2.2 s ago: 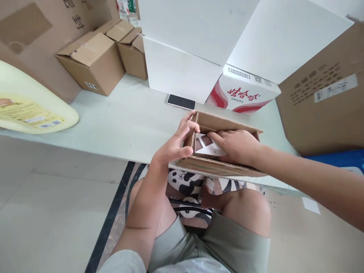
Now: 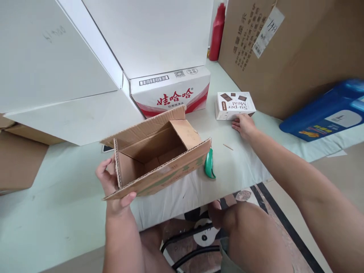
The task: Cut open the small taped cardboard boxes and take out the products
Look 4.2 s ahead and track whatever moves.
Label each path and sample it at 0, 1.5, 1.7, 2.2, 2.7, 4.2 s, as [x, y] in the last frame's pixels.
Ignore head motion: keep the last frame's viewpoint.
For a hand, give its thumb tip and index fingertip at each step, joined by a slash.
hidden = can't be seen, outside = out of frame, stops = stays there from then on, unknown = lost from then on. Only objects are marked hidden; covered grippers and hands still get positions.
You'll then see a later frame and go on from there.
cardboard box with green print: [156, 155] [253, 145] [260, 114] hidden hidden hidden
white Super Meal product box: [234, 105] [187, 80] [187, 80] hidden hidden hidden
small taped brown cardboard box: [20, 159] [20, 159] [20, 159] [20, 159] [20, 159] [88, 170]
left hand: [136, 193]/[107, 162] [110, 204]/[114, 162] [104, 197]/[108, 164] [89, 182]/[106, 164] outside/[33, 230] outside
right hand: [234, 116]/[236, 116] [262, 169]/[307, 129] [252, 133]/[292, 110] unknown

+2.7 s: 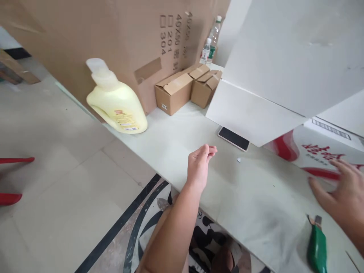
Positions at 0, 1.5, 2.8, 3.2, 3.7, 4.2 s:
small taped brown cardboard box: [173, 93] [205, 131] [255, 190] [258, 191] [259, 193] [256, 192]
green utility knife: [317, 246] [317, 246] outside outside outside outside
left hand: [210, 142]/[215, 152] [175, 149]/[172, 147] [253, 177]/[250, 167] [254, 178]/[252, 169] stops

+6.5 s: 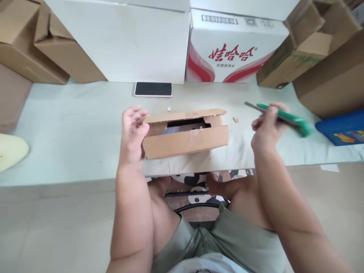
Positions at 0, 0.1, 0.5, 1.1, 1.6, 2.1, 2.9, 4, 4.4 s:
small taped brown cardboard box: [185, 135] [184, 132] [179, 134] [197, 150] [205, 148] [199, 149] [199, 151] [236, 177] [193, 126]
green utility knife: [280, 117] [249, 122] [235, 124] stops
teal and white product box: hidden hidden [196, 152] [196, 152] [196, 152] [189, 155] [190, 150] [244, 174] [341, 94]
left hand: [150, 124]/[139, 111] [150, 122]/[131, 118] [160, 133]/[153, 126] [181, 160]/[172, 140] [181, 173]/[164, 146] [176, 170]/[157, 151] [175, 179]/[156, 156] [174, 226]/[156, 140] [169, 162]/[151, 110]
right hand: [270, 108]/[263, 106] [242, 117]/[243, 111] [249, 120]/[246, 108] [229, 177]/[210, 154] [254, 143]/[247, 151] [202, 158]/[192, 149] [202, 157]/[178, 150] [264, 205]/[229, 147] unknown

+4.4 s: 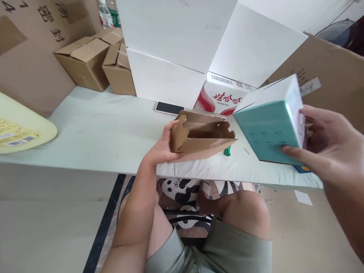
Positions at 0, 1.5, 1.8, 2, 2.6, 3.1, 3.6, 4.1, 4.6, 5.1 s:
small taped brown cardboard box: [202, 137] [216, 139] [216, 139] [216, 139] [205, 133] [213, 131] [218, 130] [220, 132] [222, 130] [224, 126]
teal and white product box: [272, 123] [238, 90] [252, 96] [259, 125] [271, 149] [266, 131] [262, 129] [261, 130] [260, 129] [259, 119]
left hand: [187, 156]/[180, 121] [241, 69]/[230, 78] [247, 75]/[244, 71] [251, 108]/[245, 87] [193, 130]/[186, 124] [195, 130]/[195, 124] [198, 130]/[200, 124] [198, 130]/[197, 126] [199, 128]/[198, 124] [203, 125]/[203, 120]

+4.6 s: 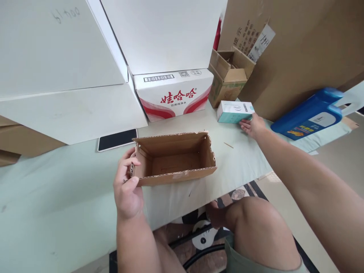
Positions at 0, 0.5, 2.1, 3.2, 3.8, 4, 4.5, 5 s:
small taped brown cardboard box: [173, 159] [173, 155] [237, 123] [233, 90] [231, 97] stops
small taped brown cardboard box: [28, 140] [28, 140] [28, 140] [28, 140] [28, 140] [28, 140] [28, 147] [115, 179]
teal and white product box: [235, 112] [229, 102] hidden hidden hidden hidden hidden hidden
left hand: [136, 177]/[136, 167] [140, 170]/[140, 160] [107, 175]/[117, 161] [132, 157]/[147, 163] [85, 216]/[81, 206] [36, 256]/[31, 249] outside/[8, 272] outside
right hand: [251, 113]/[248, 114] [225, 109]/[231, 104] [245, 153]/[289, 120] [221, 115]/[244, 99] [138, 143]/[144, 136] [71, 170]/[59, 161] [33, 171]/[12, 155] [133, 193]/[109, 183]

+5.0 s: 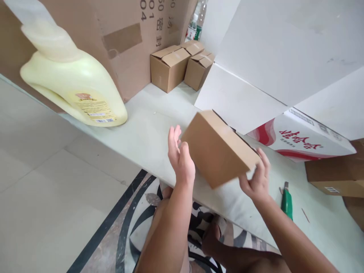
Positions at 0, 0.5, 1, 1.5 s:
small taped brown cardboard box: [219, 148] [259, 174] [270, 186] [283, 194]
green utility knife: [287, 202] [287, 202] [300, 196] outside
left hand: [183, 140]/[180, 127] [249, 155]/[245, 144] [270, 169]/[257, 154] [271, 179]/[256, 174]
right hand: [237, 170]/[245, 153] [290, 199]/[294, 190] [302, 206]/[302, 194] outside

